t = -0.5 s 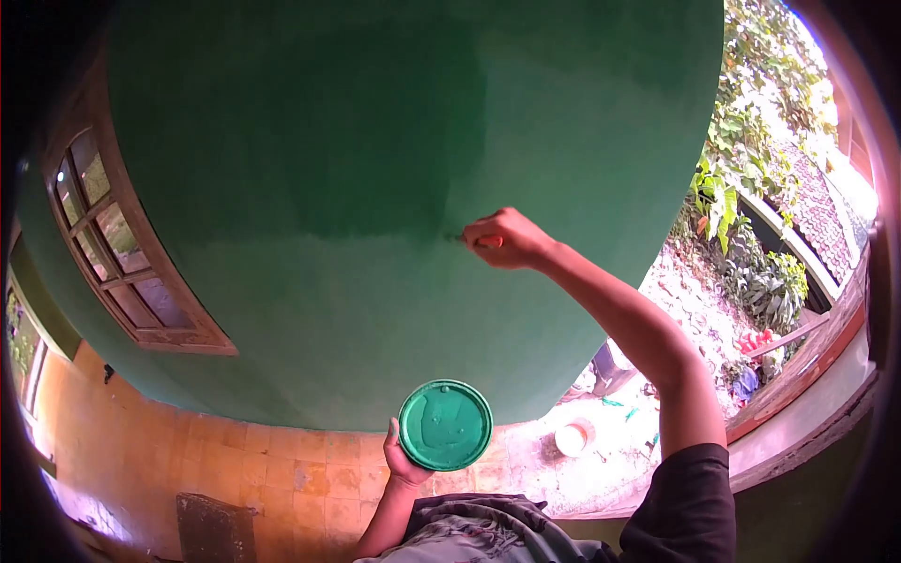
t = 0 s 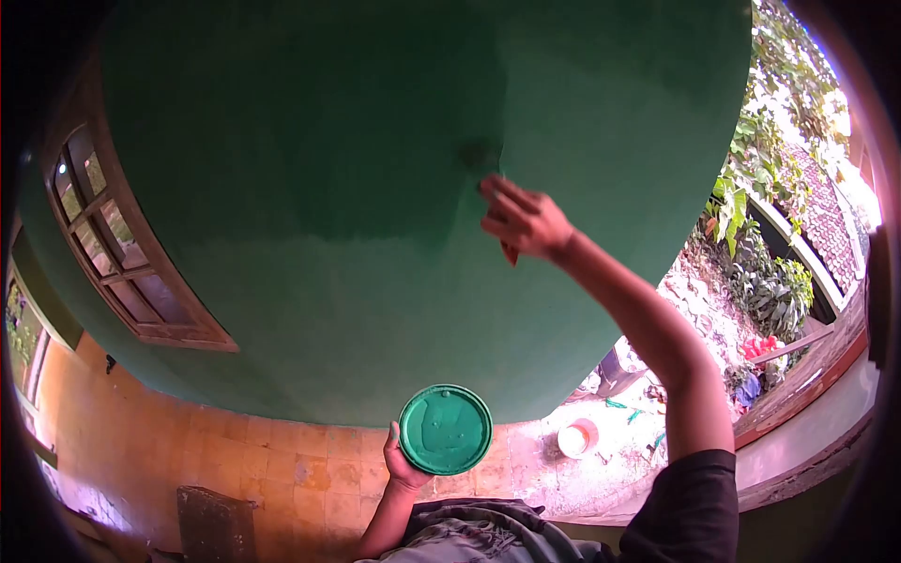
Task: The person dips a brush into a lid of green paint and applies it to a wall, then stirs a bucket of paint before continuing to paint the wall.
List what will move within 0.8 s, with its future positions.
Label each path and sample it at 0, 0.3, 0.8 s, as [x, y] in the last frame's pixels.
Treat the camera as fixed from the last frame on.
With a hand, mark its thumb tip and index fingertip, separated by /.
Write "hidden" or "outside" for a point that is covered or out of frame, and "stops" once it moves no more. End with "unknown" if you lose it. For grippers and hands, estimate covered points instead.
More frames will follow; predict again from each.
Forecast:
paintbrush with red handle: [491, 197] [480, 254] [481, 251]
right hand: [500, 225]/[495, 212] [490, 255]/[488, 257] [484, 266]/[484, 265]

